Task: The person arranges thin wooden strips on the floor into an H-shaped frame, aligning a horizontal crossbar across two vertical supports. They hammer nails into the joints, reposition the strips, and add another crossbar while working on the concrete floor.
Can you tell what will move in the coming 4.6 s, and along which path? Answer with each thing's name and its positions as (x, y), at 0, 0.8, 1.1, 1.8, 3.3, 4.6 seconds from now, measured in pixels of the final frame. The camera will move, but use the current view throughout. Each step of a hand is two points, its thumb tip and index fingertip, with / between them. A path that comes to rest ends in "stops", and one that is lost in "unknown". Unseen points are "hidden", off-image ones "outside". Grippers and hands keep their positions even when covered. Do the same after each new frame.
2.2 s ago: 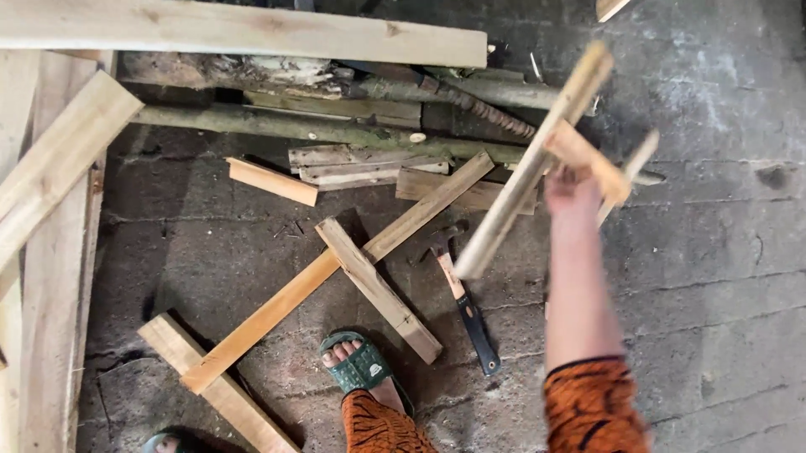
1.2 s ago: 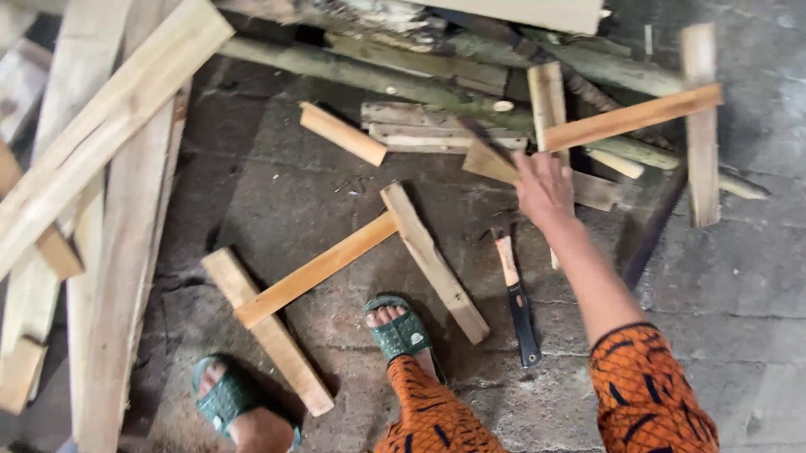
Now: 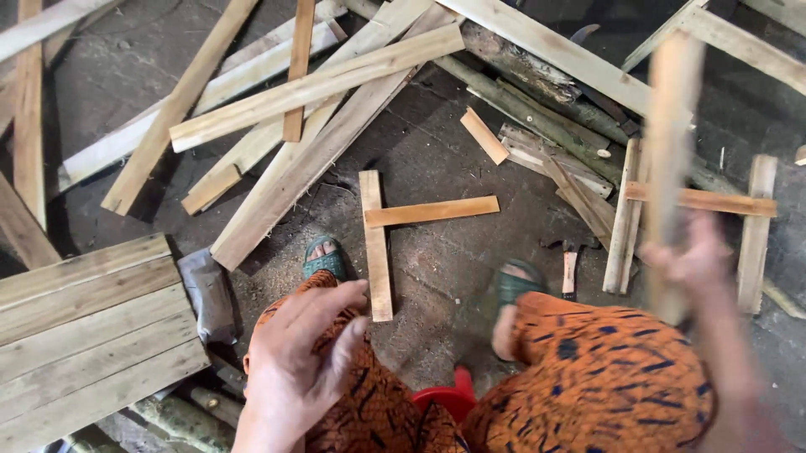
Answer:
pale rough-edged wooden slat: (671, 176) (504, 249) (503, 245) (483, 225) stops
wide tan wooden slat: (375, 247) (374, 236) (375, 226) (375, 226) (376, 232) (374, 243)
left hand: (368, 323)/(369, 291) (382, 235)/(365, 211) (420, 222)/(428, 200) (405, 206)/(420, 195) (392, 247)/(359, 219) (384, 247)/(359, 226)
right hand: (645, 244)/(662, 216) (494, 254)/(519, 240) (488, 253)/(517, 241) (474, 244)/(492, 221) (411, 220)/(401, 197) (412, 231)/(402, 215)

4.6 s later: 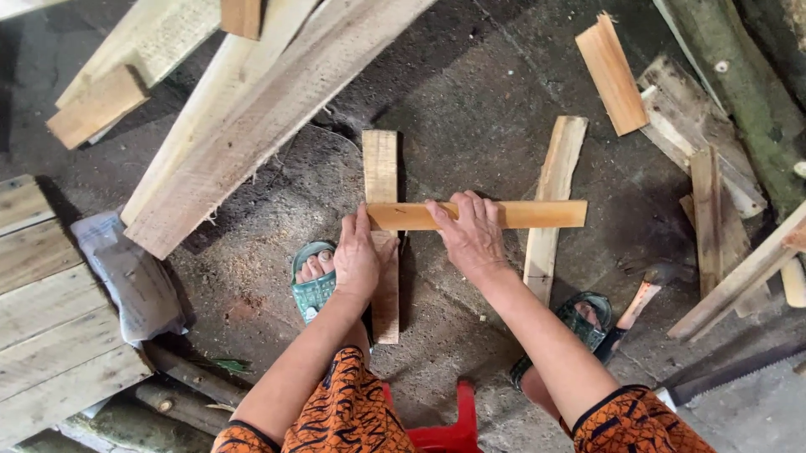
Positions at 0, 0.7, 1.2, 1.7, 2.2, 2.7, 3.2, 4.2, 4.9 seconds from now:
assembled H-shaped wooden frame: (756, 267) (756, 267) outside outside outside outside outside outside outside
short orange wood offcut: (612, 76) (612, 76) (612, 76) (614, 82) outside outside outside outside outside
left hand: (397, 244)/(362, 204) (369, 224)/(356, 207) (326, 234)/(314, 217) (438, 237)/(439, 201) outside outside outside outside outside
right hand: (444, 229)/(434, 207) outside outside (635, 113)/(644, 69) outside (743, 293)/(751, 279) (734, 295)/(749, 280) (760, 300)/(767, 283) (753, 300)/(763, 283)

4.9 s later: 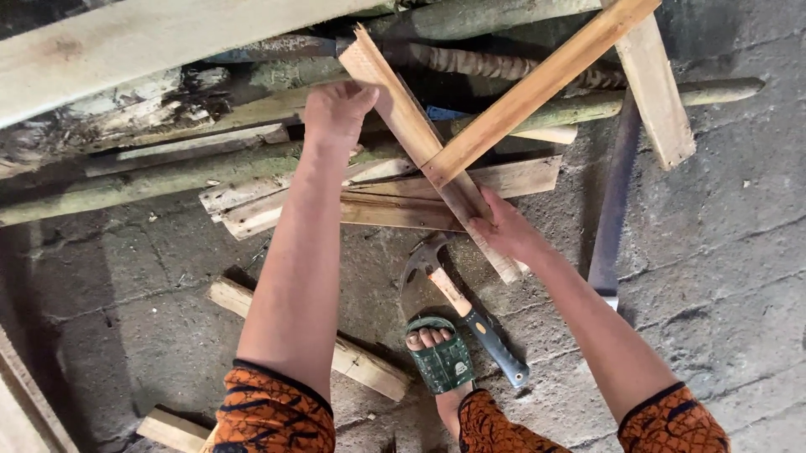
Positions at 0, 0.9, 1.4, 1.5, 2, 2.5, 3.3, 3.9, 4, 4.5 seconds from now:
assembled H-shaped wooden frame: (542, 86) (421, 230) stops
long orange wooden strip: (317, 335) (317, 335) (317, 335) (317, 335) (317, 335) (317, 335) (327, 349) stops
short orange wood offcut: (392, 98) (159, 429) (175, 405) (170, 415) (168, 446) (207, 395) (204, 392) (195, 393) (195, 394) (191, 398)
long wide grey-brown plank: (59, 430) (59, 430) (59, 430) (59, 430) outside outside stops
left hand: (382, 95)/(374, 97) outside outside/(106, 449) outside outside (140, 444)/(149, 429) (143, 430)/(151, 424) (129, 434)/(139, 426) (130, 435)/(140, 426) (127, 440)/(135, 432)
right hand: (471, 224)/(480, 187) (364, 316)/(345, 285) (96, 417)/(97, 392) (49, 423)/(77, 395) outside (158, 416)/(144, 404) (267, 420)/(237, 418) (265, 415)/(239, 413) (262, 416)/(236, 415) (257, 418)/(232, 417)

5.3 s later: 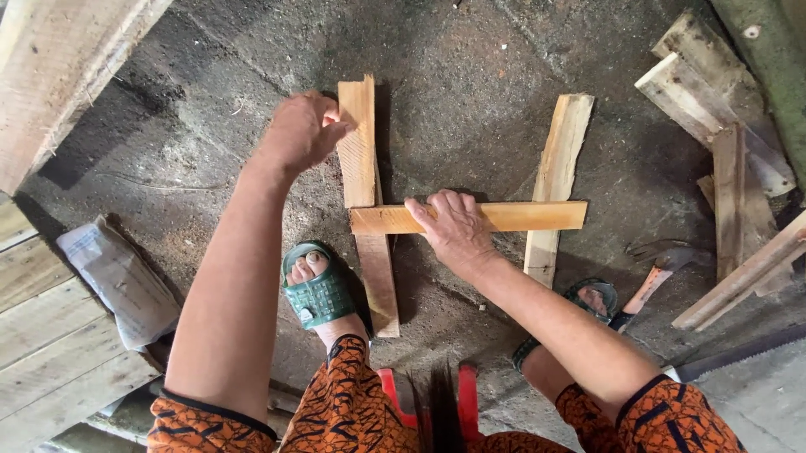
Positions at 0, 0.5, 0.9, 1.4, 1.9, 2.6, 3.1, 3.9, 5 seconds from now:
left hand: (349, 129)/(343, 126) (342, 131)/(338, 129) (343, 132)/(338, 126) (344, 130)/(344, 129) (345, 132)/(343, 126) (348, 137)/(342, 130) (350, 140)/(340, 128) (357, 148)/(336, 122) (371, 227)/(349, 199)
right hand: (428, 229)/(418, 208) (427, 232)/(416, 210) (425, 230)/(416, 210) (426, 229)/(414, 210) (428, 229)/(415, 209) (427, 227)/(413, 208) (428, 226)/(414, 208) (362, 130)/(371, 116) (369, 134)/(376, 133)

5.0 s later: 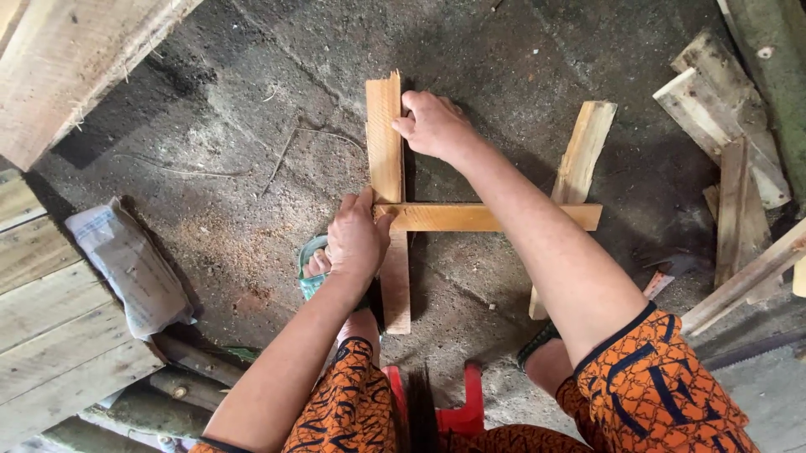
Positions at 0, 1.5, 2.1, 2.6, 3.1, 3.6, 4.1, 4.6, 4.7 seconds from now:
assembled H-shaped wooden frame: (764, 268) (764, 268) (764, 268) (764, 268) (764, 268) (764, 268) outside outside outside
short orange wood offcut: (385, 138) (386, 139) (387, 137) (387, 139) (387, 137) (386, 73) outside outside outside
left hand: (394, 220)/(373, 191) (380, 133)/(371, 115) (397, 211)/(391, 206) (372, 174)/(373, 164) (371, 123)/(368, 127) (365, 63)/(352, 80) outside outside outside
right hand: (398, 127)/(404, 127) (396, 126)/(401, 127) (397, 129)/(404, 130) (397, 127)/(400, 129) (397, 126)/(399, 128) (572, 296)/(559, 268) (763, 288)/(790, 277) (762, 296)/(797, 281) (759, 294)/(794, 278)

